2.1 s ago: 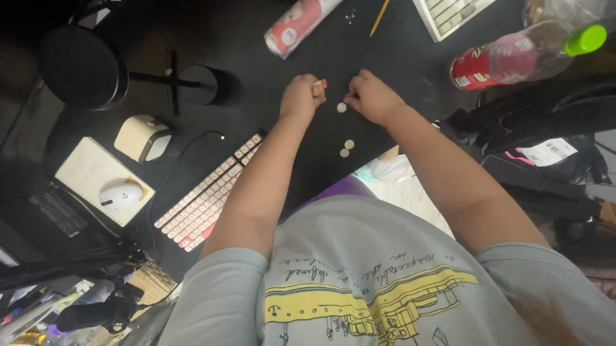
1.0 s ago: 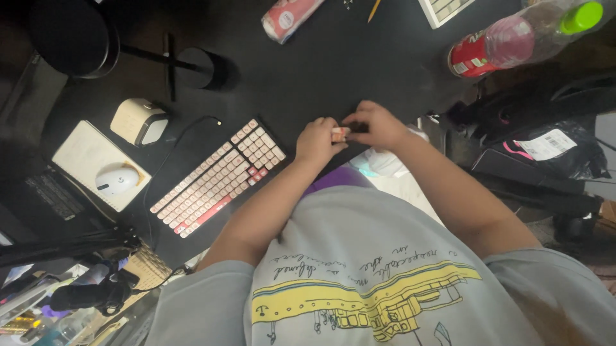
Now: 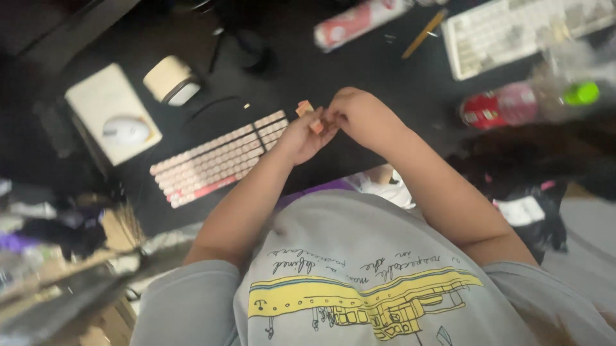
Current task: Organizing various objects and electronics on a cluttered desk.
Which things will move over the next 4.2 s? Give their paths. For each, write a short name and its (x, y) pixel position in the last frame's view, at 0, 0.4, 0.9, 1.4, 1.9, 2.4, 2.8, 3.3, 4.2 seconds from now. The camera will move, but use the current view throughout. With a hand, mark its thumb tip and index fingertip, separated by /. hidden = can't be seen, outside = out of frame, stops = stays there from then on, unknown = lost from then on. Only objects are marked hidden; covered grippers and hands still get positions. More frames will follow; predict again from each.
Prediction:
small orange packet: (310, 116) (237, 180) outside outside outside hidden hidden hidden hidden
left hand: (320, 110)/(330, 113) (229, 166)/(242, 175) outside outside outside outside outside outside (341, 217)/(349, 226)
right hand: (341, 121)/(335, 117) (247, 197)/(233, 192) outside outside outside outside outside outside (454, 130)/(459, 117)

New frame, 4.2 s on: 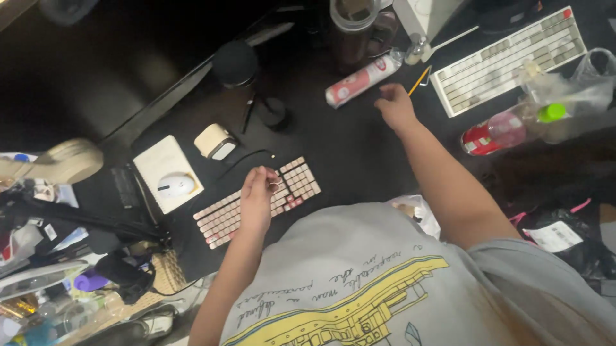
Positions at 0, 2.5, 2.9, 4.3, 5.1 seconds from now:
pink and white cylindrical pack: (364, 80) hidden outside hidden hidden
right hand: (377, 101)/(380, 90) (216, 201)/(204, 187) (238, 204)/(227, 194) (275, 237)/(273, 226) (493, 88)/(487, 75)

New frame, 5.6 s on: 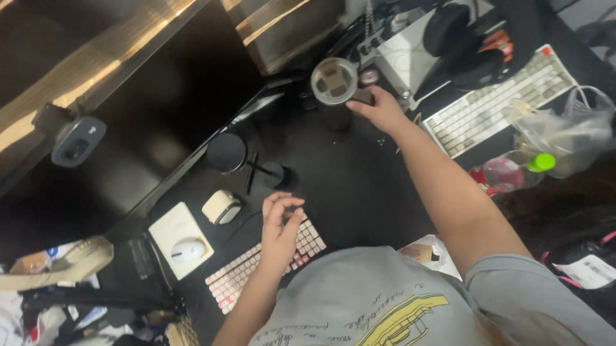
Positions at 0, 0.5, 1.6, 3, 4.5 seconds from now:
brown lidded tumbler with handle: (336, 88) (320, 150) (275, 250) outside outside
left hand: (301, 212)/(301, 203) (341, 179)/(302, 126) (310, 257)/(268, 211) outside outside
right hand: (351, 103)/(359, 95) (346, 167)/(357, 165) (330, 229)/(339, 227) outside outside

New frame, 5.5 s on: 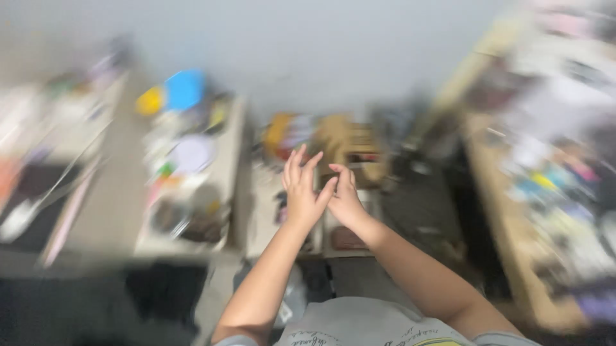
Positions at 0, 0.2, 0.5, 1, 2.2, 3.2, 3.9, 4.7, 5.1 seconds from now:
white plastic trash bag: hidden hidden hidden (379, 311) (379, 311) (379, 311) (379, 311) outside outside
left hand: (337, 182)/(321, 154) (470, 207)/(472, 172) outside outside outside outside outside outside outside
right hand: (320, 189)/(336, 165) (443, 195)/(473, 171) outside outside outside outside outside outside outside

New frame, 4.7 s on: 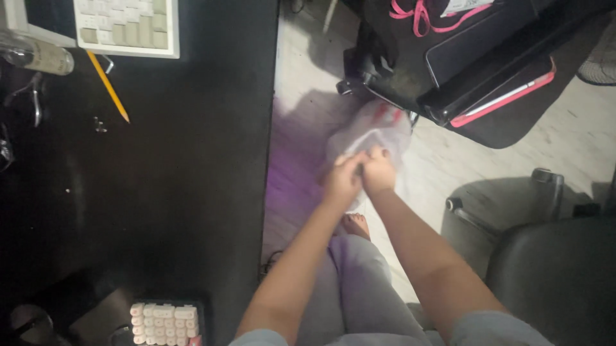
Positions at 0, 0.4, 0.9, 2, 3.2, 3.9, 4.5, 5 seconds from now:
plastic bottle with red label and green cap: (283, 204) (259, 185) stops
white plastic trash bag: (371, 144) (410, 152) (368, 122) (178, 279) stops
yellow pencil: (108, 86) (108, 86) (108, 86) (169, 85) (226, 171) stops
small metal hex key: (109, 64) (109, 64) (109, 64) (109, 64) (195, 9) (192, 7) stops
tiny metal screws: (100, 124) (100, 124) (100, 124) (100, 124) (100, 124) (100, 124) (175, 47) (169, 54)
left hand: (353, 173)/(361, 151) (359, 156)/(359, 131) (313, 209)/(313, 187) (200, 226)/(199, 219) (216, 232)/(215, 224) (217, 233)/(217, 224) stops
right hand: (362, 168)/(362, 161) (383, 180)/(388, 155) (372, 142)/(373, 131) (195, 97)/(195, 84) (190, 26)/(170, 2) (196, 8)/(191, 3) (178, 45)/(170, 34) (177, 48)/(160, 33)

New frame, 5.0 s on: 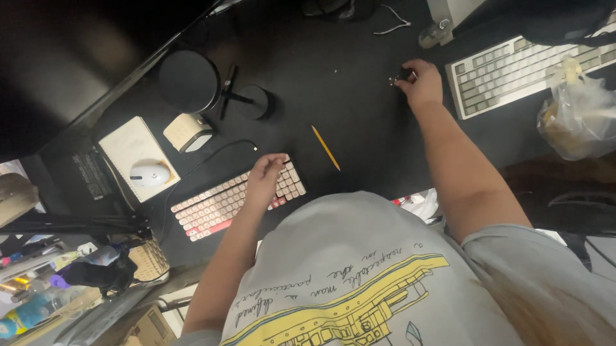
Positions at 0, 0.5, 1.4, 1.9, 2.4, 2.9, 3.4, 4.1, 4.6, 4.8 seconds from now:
yellow pencil: (325, 148) (325, 148) (325, 148) (336, 120) (345, 94) (356, 73) (173, 217) (129, 208) hidden hidden
left hand: (279, 161)/(284, 157) (280, 163)/(285, 159) (283, 164)/(287, 158) (250, 167)/(261, 162) (128, 246)/(130, 239) (73, 271)/(69, 268) (38, 281)/(38, 278) (83, 335)/(94, 330) (121, 312)/(111, 310) (108, 323)/(88, 332)
right hand: (398, 85)/(404, 73) (395, 85)/(403, 79) (387, 89)/(395, 87) (256, 169)/(252, 164) (326, 116)/(339, 102) (352, 83)/(362, 77) (159, 246)/(161, 242) (122, 231)/(119, 211) (114, 229)/(106, 213) (101, 283)/(93, 269)

